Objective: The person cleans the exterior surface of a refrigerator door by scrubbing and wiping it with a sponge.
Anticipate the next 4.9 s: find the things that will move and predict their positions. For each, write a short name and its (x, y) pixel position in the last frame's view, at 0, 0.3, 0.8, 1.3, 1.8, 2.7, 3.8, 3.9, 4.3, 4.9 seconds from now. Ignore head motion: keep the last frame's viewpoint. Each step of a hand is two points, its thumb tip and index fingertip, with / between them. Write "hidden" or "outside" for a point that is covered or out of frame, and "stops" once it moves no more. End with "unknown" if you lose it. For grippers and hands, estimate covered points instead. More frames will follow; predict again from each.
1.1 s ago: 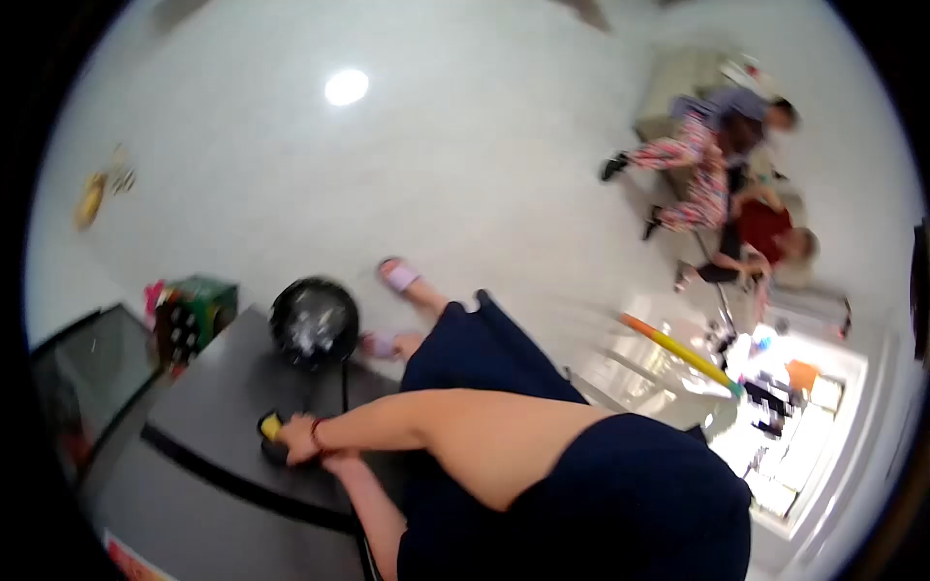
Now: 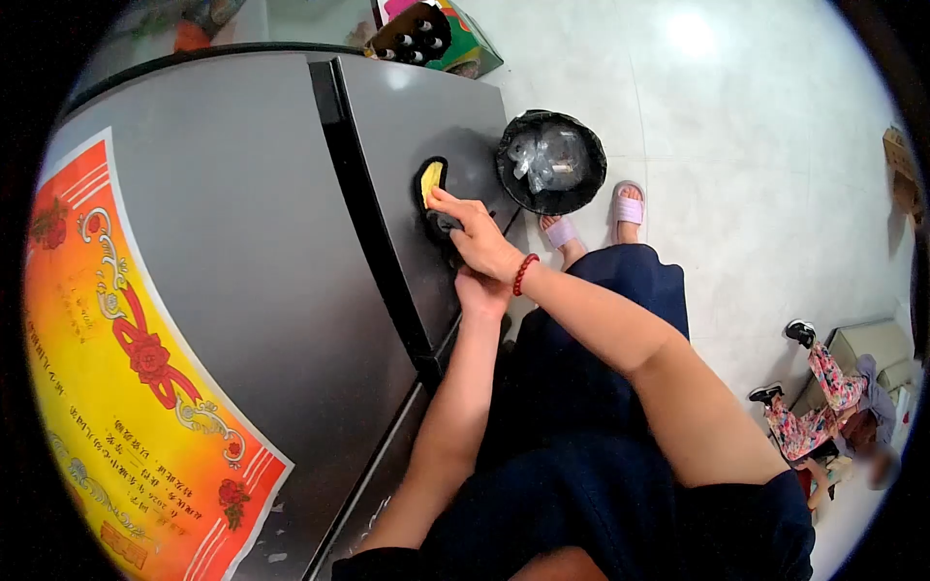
dark gray and yellow cleaning cloth: (434, 200) (433, 193) (435, 198) (451, 261) (442, 238) (459, 245) (474, 265) (479, 270) (516, 322) (652, 334)
left hand: (467, 254)/(481, 240) (465, 260)/(479, 247) (464, 255)/(483, 243) (465, 280)/(479, 267) (471, 266)/(493, 255) (458, 270)/(477, 252) (459, 265)/(479, 244) (457, 268)/(481, 247) (487, 305)/(509, 286) (615, 304)/(632, 284)
right hand: (455, 236)/(432, 199) (450, 251)/(427, 211) (454, 229)/(432, 194) (461, 296)/(425, 256) (453, 273)/(424, 234) (420, 221)/(431, 205) (441, 272)/(450, 252) (450, 276)/(463, 257) (504, 336)/(515, 317) (669, 340)/(670, 328)

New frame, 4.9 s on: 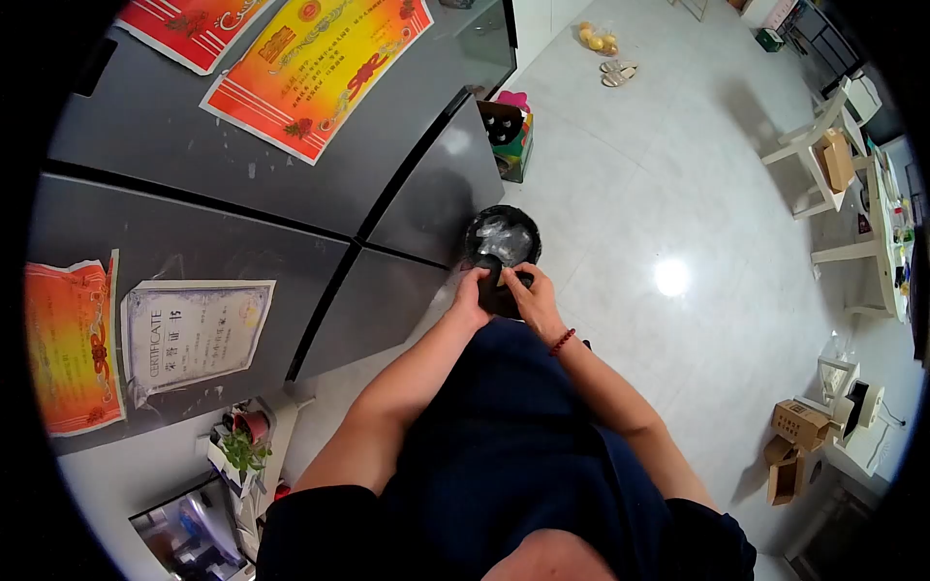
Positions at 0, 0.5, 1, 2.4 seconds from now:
dark gray and yellow cleaning cloth: (496, 289) (500, 291) (541, 335) (483, 167)
left hand: (486, 270)/(500, 269) (479, 268)/(502, 267) (441, 393)/(436, 397) (453, 224)/(453, 213)
right hand: (506, 272)/(508, 277) (514, 279)/(509, 265) (545, 335)/(534, 341) (470, 183)/(475, 175)

